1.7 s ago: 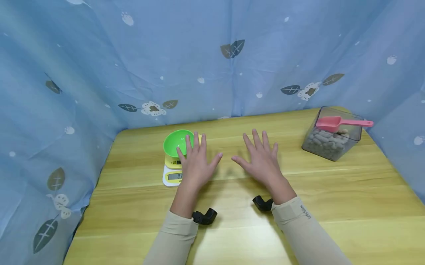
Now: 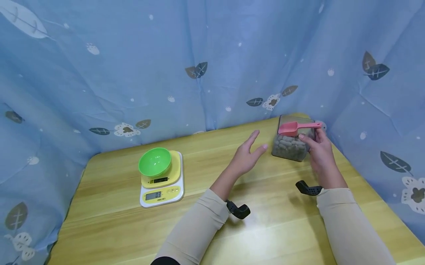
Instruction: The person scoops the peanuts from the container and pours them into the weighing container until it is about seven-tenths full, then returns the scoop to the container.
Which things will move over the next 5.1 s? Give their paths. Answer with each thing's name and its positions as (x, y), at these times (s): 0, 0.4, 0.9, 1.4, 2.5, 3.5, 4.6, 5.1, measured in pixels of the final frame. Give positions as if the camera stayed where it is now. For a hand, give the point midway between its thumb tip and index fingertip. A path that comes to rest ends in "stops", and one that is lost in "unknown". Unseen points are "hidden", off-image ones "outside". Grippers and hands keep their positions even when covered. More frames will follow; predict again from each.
clear plastic container of peanuts: (292, 142) (269, 146) (235, 155) (218, 161) stops
pink plastic scoop: (294, 128) (268, 133) (234, 142) (215, 148) (214, 149) (221, 146) (217, 151) (217, 151)
left hand: (262, 136) (248, 137) (218, 144) (203, 151) stops
right hand: (308, 128) (283, 133) (247, 141) (229, 147) (217, 150) (225, 144) (221, 153) (220, 152)

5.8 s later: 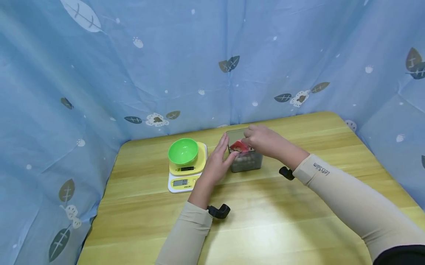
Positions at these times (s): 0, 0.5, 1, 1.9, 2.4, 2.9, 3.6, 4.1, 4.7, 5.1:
pink plastic scoop: (242, 146) (247, 146) (247, 144) (248, 141) (248, 143) (245, 145) (242, 143) (245, 140) (251, 137) (251, 137)
scoopful of peanuts: hidden hidden hidden (236, 143) (237, 147) (239, 148) (237, 144) (237, 142) (242, 138) (242, 138)
right hand: (245, 144) (250, 147) (251, 148) (252, 138) (253, 142) (248, 147) (243, 141) (248, 137) (256, 135) (256, 135)

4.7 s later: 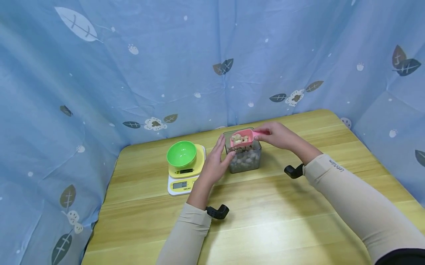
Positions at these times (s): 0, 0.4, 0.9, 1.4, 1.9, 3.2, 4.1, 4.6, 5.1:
pink plastic scoop: (247, 138) (247, 138) (231, 132) (197, 141) (192, 150) (208, 137) (249, 133) (250, 133) (248, 139)
scoopful of peanuts: (238, 138) (239, 138) (223, 134) (191, 143) (189, 151) (185, 158) stops
right hand: (252, 135) (252, 135) (235, 131) (200, 140) (194, 149) (211, 137) (253, 132) (259, 133) (247, 142)

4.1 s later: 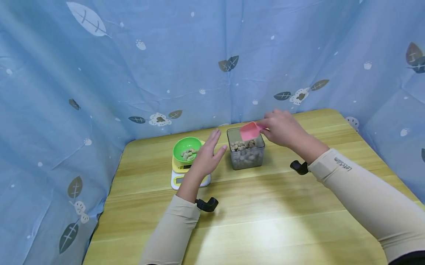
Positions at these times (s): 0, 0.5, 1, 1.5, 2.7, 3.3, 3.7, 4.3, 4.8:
pink plastic scoop: (252, 130) (253, 130) (251, 136) (249, 142) (249, 144) (249, 142) (247, 144) (249, 144) (249, 140)
left hand: (221, 137) (230, 140) (231, 140) stops
right hand: (257, 129) (263, 131) (251, 139) (252, 141) (252, 141) (254, 144) (250, 144) (252, 144) (250, 140)

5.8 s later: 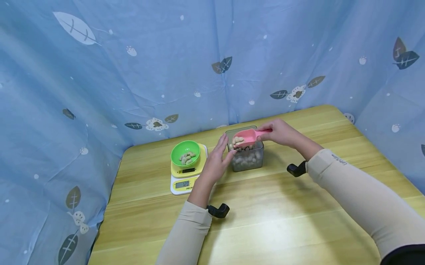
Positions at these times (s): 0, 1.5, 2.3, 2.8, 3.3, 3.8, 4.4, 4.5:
pink plastic scoop: (250, 137) (218, 132) (200, 145) (199, 144) (203, 140) (222, 133) (250, 128) (252, 130)
scoopful of peanuts: (238, 140) (206, 136) (193, 150) (193, 152) hidden hidden hidden hidden
left hand: (230, 142) (181, 147) unknown
right hand: (254, 135) (222, 132) (203, 144) (201, 145) (205, 141) (227, 132) (255, 126) (256, 129)

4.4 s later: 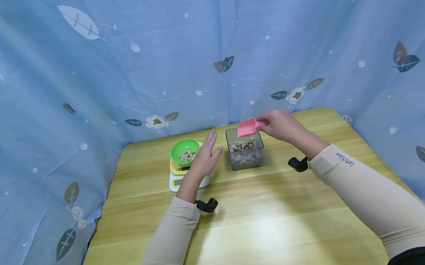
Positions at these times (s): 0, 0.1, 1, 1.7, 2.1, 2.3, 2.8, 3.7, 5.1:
pink plastic scoop: (251, 127) (252, 129) (251, 145) (250, 140) (247, 141) (246, 140) (246, 139) (248, 138) (237, 140)
left hand: (218, 138) (222, 138) (228, 139) stops
right hand: (255, 125) (256, 128) (251, 145) (253, 139) (251, 140) (250, 143) (253, 143) (256, 137) (241, 136)

